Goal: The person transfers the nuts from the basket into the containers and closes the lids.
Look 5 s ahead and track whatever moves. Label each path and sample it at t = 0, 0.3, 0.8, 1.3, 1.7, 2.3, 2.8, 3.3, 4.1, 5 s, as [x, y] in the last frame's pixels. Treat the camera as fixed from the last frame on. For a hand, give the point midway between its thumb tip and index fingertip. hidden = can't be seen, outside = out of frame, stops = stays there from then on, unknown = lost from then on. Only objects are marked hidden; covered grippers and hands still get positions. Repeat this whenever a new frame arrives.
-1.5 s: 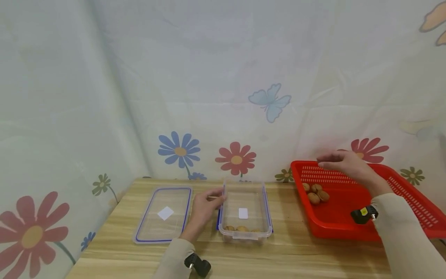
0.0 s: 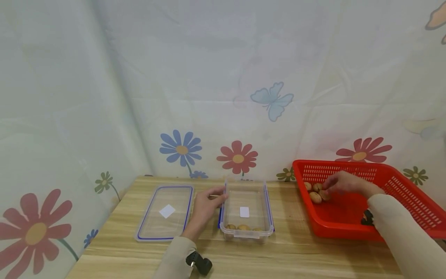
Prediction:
brown walnut: [325, 195] [325, 196] [325, 195] [318, 181] [310, 171] [294, 164] [273, 172] [255, 184] [240, 201] [232, 216]
right hand: [316, 190] [315, 193] [315, 191] [309, 179] [302, 169] [288, 162] [269, 170] [252, 181] [236, 197] [228, 213]

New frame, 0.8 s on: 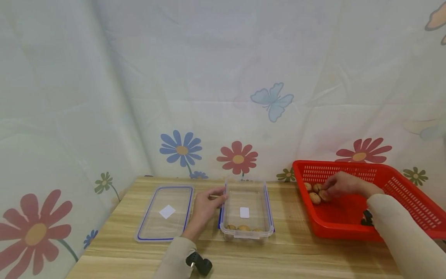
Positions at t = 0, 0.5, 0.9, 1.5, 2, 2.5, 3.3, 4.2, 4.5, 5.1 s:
brown walnut: [325, 195] [318, 181] [310, 171] [294, 165] [273, 172] [255, 184] [240, 201] [232, 217] stops
right hand: [315, 191] [309, 179] [302, 170] [288, 163] [269, 171] [252, 181] [236, 198] [228, 213] stops

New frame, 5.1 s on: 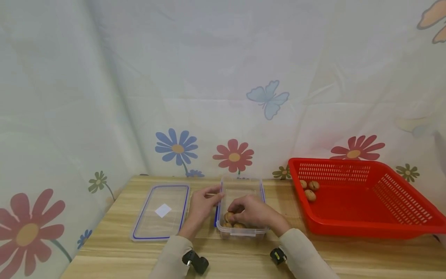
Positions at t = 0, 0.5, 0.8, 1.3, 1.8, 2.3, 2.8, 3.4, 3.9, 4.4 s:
right hand: [225, 214] [225, 212] [226, 207] [234, 196] [246, 186] [264, 173] [285, 155] [299, 154] [302, 161] [307, 168]

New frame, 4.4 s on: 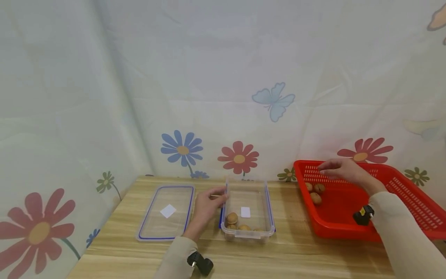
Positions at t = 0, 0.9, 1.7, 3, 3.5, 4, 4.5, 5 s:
brown walnut: [319, 188] [319, 188] [323, 191] [313, 166] [300, 164] [283, 170] [268, 182] [258, 195]
right hand: [312, 170] [311, 184] [313, 189] [304, 165] [294, 163] [277, 171] [262, 182] [252, 193]

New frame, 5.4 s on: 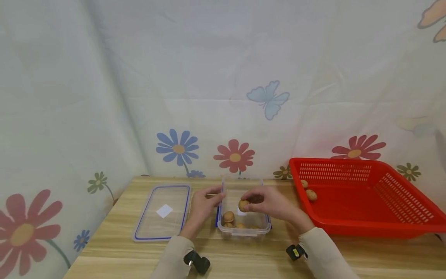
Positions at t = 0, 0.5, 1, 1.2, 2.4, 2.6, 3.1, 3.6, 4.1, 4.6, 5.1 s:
brown walnut: [244, 205] [241, 212] [240, 216] stops
right hand: [238, 203] [234, 209] [234, 213] [234, 214] [235, 209] [238, 204] [254, 185] [270, 169] [287, 158] [297, 160] [300, 169]

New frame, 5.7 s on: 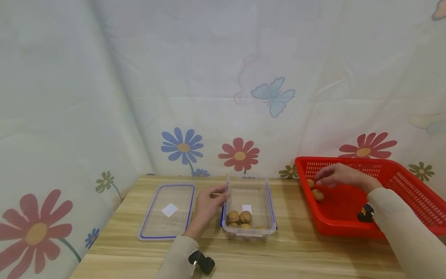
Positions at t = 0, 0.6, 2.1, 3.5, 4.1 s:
brown walnut: [318, 195] [318, 194] [317, 181] [295, 172] [277, 186]
right hand: [309, 182] [309, 190] [310, 179] [290, 170] [273, 183]

